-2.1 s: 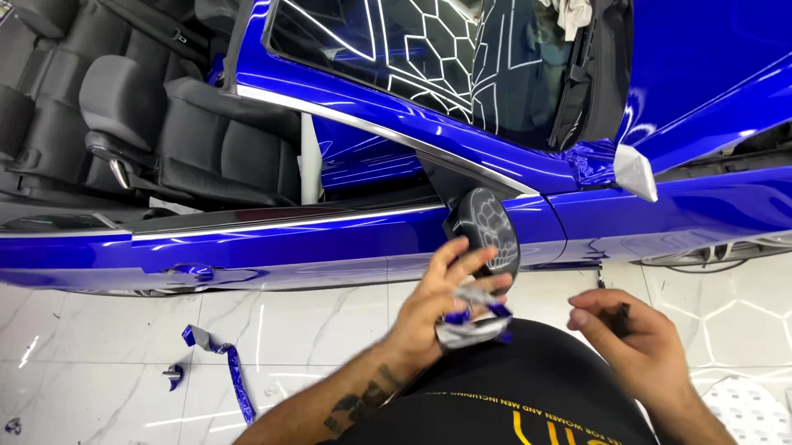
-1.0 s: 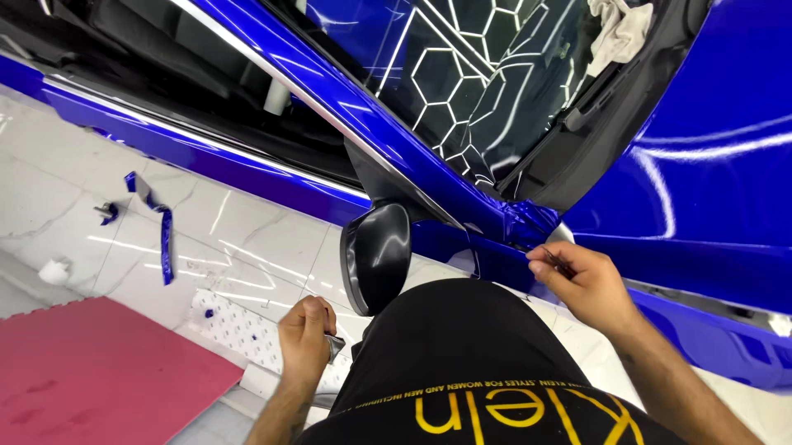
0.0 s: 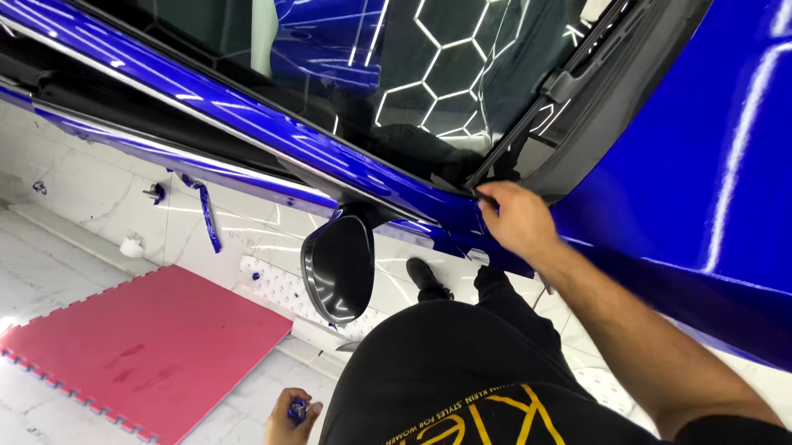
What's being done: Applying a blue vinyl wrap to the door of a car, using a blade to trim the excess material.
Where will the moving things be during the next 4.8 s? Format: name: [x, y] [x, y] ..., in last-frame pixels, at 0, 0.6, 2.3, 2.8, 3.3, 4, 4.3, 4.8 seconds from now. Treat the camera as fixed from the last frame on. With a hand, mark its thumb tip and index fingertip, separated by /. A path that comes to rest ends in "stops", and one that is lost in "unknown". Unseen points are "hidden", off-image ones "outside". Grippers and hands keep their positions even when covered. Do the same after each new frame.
red and black utility knife: [486, 199] [479, 211] [456, 193] [466, 180] [446, 175] [407, 177] [388, 164] [374, 174]
left hand: [322, 404]/[309, 402] [318, 420]/outside [312, 399]/[300, 395] unknown
right hand: [483, 204]/[480, 191] [491, 212]/[486, 208] [447, 200]/[448, 192] [462, 190]/[469, 179] [434, 186]/[442, 171] [389, 178]/[395, 176] [376, 169]/[377, 169] [356, 176]/[360, 180]

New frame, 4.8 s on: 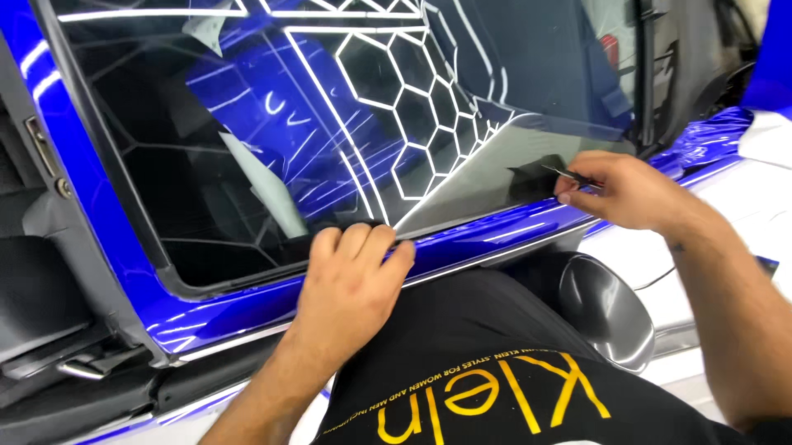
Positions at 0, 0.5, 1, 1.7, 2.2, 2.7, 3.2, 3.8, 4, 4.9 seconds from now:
red and black utility knife: [579, 179] [443, 256] [411, 280] [419, 228] [427, 232] [516, 209] [564, 212] [521, 192] [514, 187] [535, 192]
left hand: [398, 250]/[401, 249] [337, 264]/[328, 270] [329, 256]/[346, 253] [305, 259]/[304, 263] [352, 240]/[336, 228] [391, 225]/[402, 220] [463, 204]/[455, 203] [441, 222]/[443, 206] [462, 213]/[463, 195] [477, 180]/[472, 196]
right hand: [562, 196]/[563, 198] [447, 259]/[435, 234] [428, 274]/[392, 244] [433, 236]/[421, 219] [441, 229]/[429, 220] [509, 208]/[503, 197] [560, 217]/[554, 201] [508, 191]/[506, 182] [509, 192]/[510, 185] [535, 193]/[531, 190]

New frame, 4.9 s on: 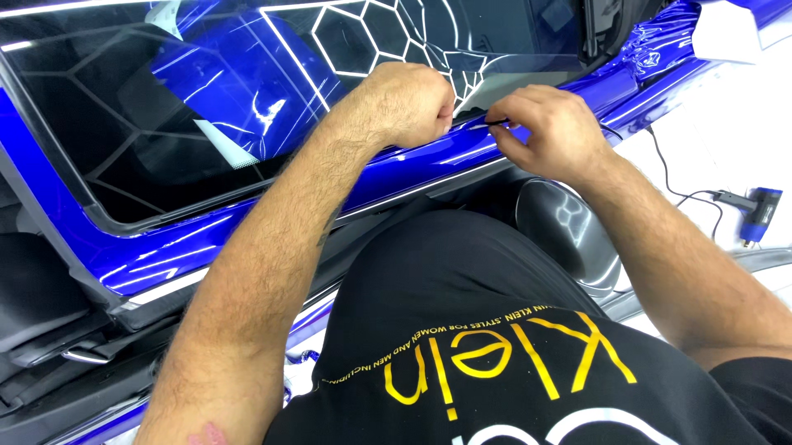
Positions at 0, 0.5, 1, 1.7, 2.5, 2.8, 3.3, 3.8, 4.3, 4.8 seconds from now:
red and black utility knife: [497, 122] [494, 121] [488, 122] [519, 110] [563, 140] [562, 165] [506, 170] [492, 164] [489, 161] [479, 168]
left hand: [436, 118]/[433, 136] [432, 116]/[430, 135] [432, 118]/[431, 133] [433, 121]/[434, 137] [459, 120]/[455, 132] [467, 119]/[461, 120] [470, 124]/[471, 119] stops
right hand: [497, 124]/[493, 120] [498, 124]/[493, 118] [495, 122]/[494, 118] [520, 108]/[519, 105] [566, 125]/[564, 105] [529, 160]/[528, 148] [482, 162]/[481, 150] [470, 155]/[472, 148] [462, 153]/[465, 145] [455, 161]/[456, 154]

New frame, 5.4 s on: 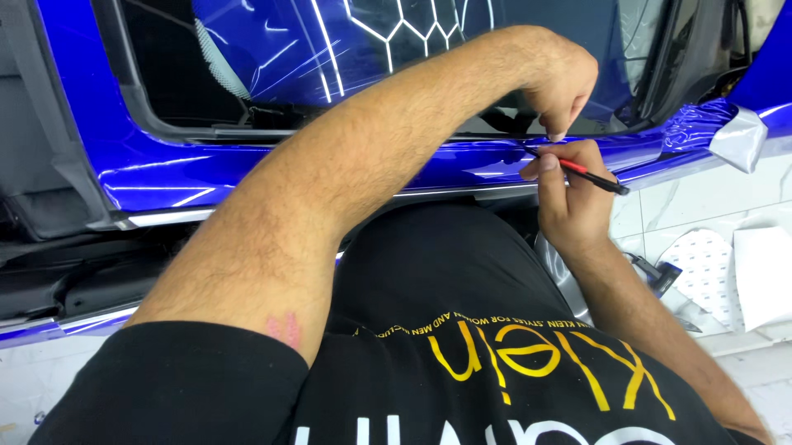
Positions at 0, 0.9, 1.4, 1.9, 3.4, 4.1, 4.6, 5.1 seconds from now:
red and black utility knife: [574, 168] [561, 182] [545, 186] [521, 192] [465, 207] [450, 213] [447, 214] [616, 240]
thin strip of blue vinyl: [542, 140] [538, 140] [533, 141] [528, 141] [516, 138] [521, 135] [395, 166] [162, 222]
right hand: [547, 153]/[545, 151] [536, 167]/[535, 162] [519, 171]/[519, 163] [495, 175]/[494, 166] [440, 193]/[439, 185] [427, 202]/[421, 190] [426, 202]/[417, 188] [581, 217]/[580, 197]

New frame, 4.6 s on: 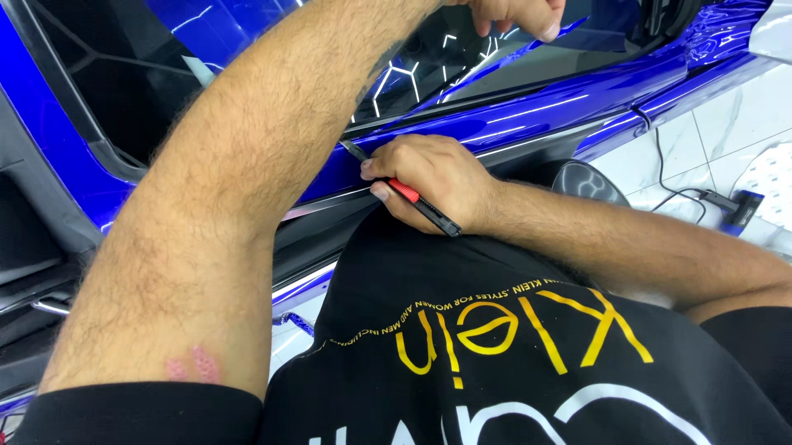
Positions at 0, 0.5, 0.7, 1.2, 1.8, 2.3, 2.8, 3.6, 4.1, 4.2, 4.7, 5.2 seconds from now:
red and black utility knife: [405, 190] [597, 178] [609, 169] [427, 367] outside outside outside [497, 70] outside outside outside outside
thin strip of blue vinyl: [355, 152] [134, 253] [8, 311] [307, 440] [764, 405] [681, 391] hidden hidden hidden hidden hidden hidden
right hand: [377, 182]/[369, 170] [552, 161]/[549, 139] [566, 153]/[569, 130] [397, 403]/[385, 362] [788, 392]/outside outside outside [506, 84]/[503, 87] [541, 13]/[543, 16] [566, 7]/[598, 0] outside outside

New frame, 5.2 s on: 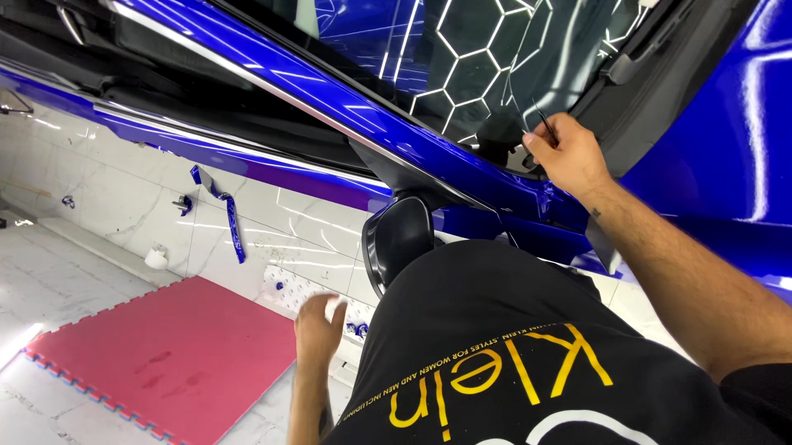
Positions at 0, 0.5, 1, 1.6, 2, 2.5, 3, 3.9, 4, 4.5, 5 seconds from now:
red and black utility knife: [548, 130] [565, 187] [571, 196] [518, 181] [458, 167] [461, 181] [474, 171] [489, 155] [491, 145] [573, 134] [564, 178]
left hand: [344, 305]/[338, 298] [426, 152]/[417, 128] [423, 148]/[426, 132] [418, 147]/[424, 137] [415, 149]/[423, 137] [421, 153]/[425, 150] [423, 153]/[425, 151] [433, 149]/[435, 134] [435, 143]/[435, 126] [460, 162]/[461, 150] [493, 165]/[488, 158]
right hand: [530, 134]/[540, 148] [564, 194]/[556, 190] [568, 202]/[560, 195] [504, 178]/[505, 161] [469, 170]/[463, 153] [469, 173]/[462, 163] [466, 156]/[463, 149] [477, 147]/[480, 133] [487, 146]/[494, 128] [570, 145]/[569, 138] [555, 197]/[562, 179]

